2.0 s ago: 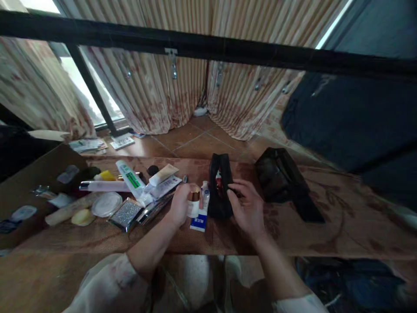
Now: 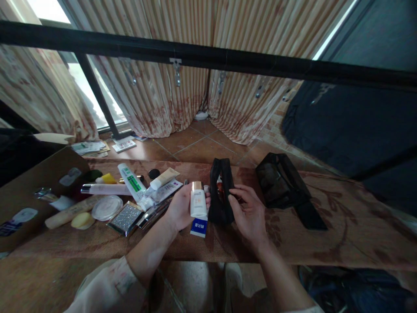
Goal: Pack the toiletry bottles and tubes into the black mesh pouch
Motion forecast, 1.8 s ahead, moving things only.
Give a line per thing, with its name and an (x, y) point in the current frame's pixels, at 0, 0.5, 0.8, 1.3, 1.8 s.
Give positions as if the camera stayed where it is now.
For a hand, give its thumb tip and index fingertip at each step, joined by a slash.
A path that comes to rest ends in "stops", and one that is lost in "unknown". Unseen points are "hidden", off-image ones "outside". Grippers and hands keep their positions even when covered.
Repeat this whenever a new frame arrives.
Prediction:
left hand: (196, 185)/(207, 188) (192, 182)/(207, 183) (193, 182)/(208, 185) (189, 180)/(209, 187) (191, 179)/(211, 189)

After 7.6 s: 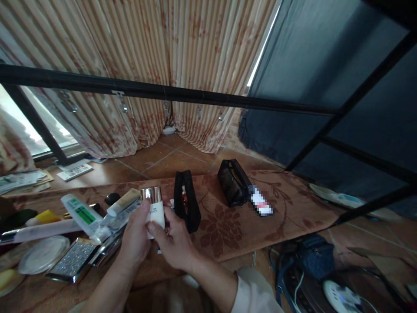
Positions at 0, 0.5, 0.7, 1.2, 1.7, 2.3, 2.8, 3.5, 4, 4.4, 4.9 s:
white bottle with metallic cap: (154, 212) (148, 214) (149, 222) (143, 225) (143, 228) (145, 228) (144, 229) (141, 230) (140, 230) (142, 227) (144, 228)
left hand: (149, 199)/(162, 201) (147, 202)/(156, 204) (145, 206)/(146, 195) (134, 206)/(140, 201) (134, 206)/(145, 201) (137, 206)/(147, 201) (138, 206)/(147, 201) (136, 205)/(145, 199) (132, 205)/(144, 198) (133, 204)/(145, 197) (140, 207)/(147, 197)
right hand: (150, 226)/(149, 215) (141, 237)/(145, 214) (145, 235)/(146, 223) (142, 247)/(146, 230) (141, 245)/(145, 242) (144, 243)/(145, 243) (147, 246)/(145, 244) (145, 248)/(142, 246) (141, 245)/(141, 244) (138, 243)/(141, 241) (138, 243)/(142, 239)

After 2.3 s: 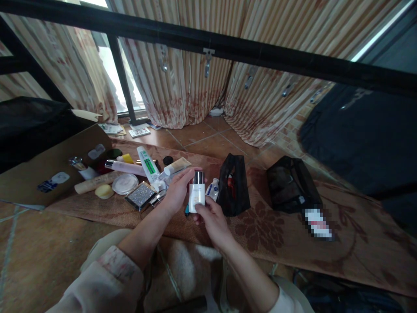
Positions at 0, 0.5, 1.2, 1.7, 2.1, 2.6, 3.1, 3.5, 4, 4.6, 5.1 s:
left hand: (196, 171)/(202, 170) (196, 171)/(203, 169) (195, 170)/(201, 167) (194, 169)/(201, 166) (196, 168)/(203, 166) (200, 172)/(205, 166) (208, 181)/(206, 168) (210, 176)/(212, 176) (206, 173)/(210, 174) (205, 175)/(208, 174) (205, 176)/(208, 176)
right hand: (196, 205)/(195, 205) (197, 208)/(194, 206) (196, 209)/(193, 206) (195, 206)/(193, 205) (194, 203)/(193, 202) (194, 203)/(194, 201) (194, 201)/(194, 199) (197, 198)/(195, 197) (194, 195)/(192, 193) stops

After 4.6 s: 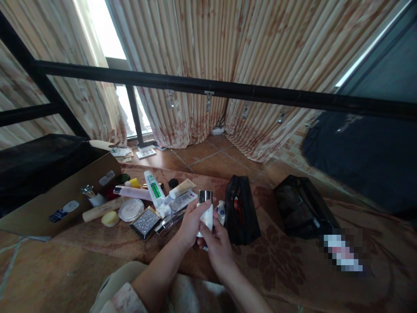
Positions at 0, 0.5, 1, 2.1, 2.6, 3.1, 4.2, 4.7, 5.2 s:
left hand: (211, 201)/(214, 198) (212, 202)/(214, 200) (212, 202)/(214, 200) (213, 202)/(214, 200) (213, 203)/(213, 200) (212, 202)/(213, 200) (203, 195)/(215, 200) (204, 197)/(217, 203) (206, 198)/(220, 209)
right hand: (201, 221)/(198, 220) (200, 221)/(199, 217) (200, 221)/(199, 214) (201, 220)/(199, 221) (201, 220)/(198, 215) (200, 221)/(198, 216) (204, 218)/(199, 218) (208, 217)/(203, 211) (210, 217)/(202, 214)

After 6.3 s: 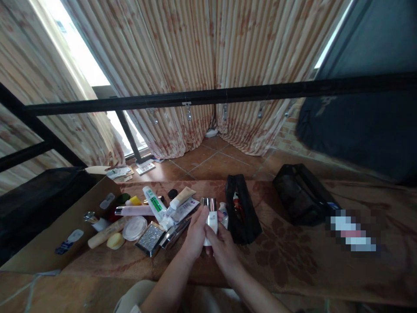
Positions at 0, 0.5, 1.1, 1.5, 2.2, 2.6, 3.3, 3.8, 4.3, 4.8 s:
left hand: (208, 206)/(219, 213) (208, 207)/(217, 214) (206, 205)/(220, 217) (202, 204)/(220, 216) (202, 203)/(221, 215) (203, 204)/(220, 213) (205, 205)/(219, 214) (205, 205)/(219, 216) (205, 205)/(210, 221) (207, 205)/(213, 221)

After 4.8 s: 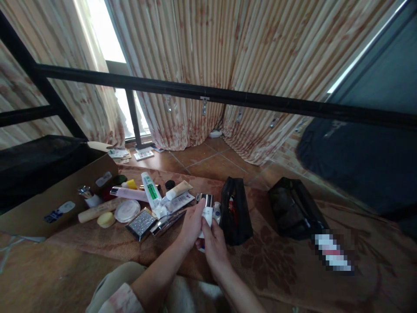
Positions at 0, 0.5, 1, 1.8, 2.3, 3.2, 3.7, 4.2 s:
left hand: (205, 200)/(207, 217) (205, 200)/(211, 216) (206, 200)/(210, 216) (209, 201)/(215, 214) (209, 201)/(215, 215) (210, 201)/(217, 213) (210, 201)/(217, 216) (210, 202)/(216, 216)

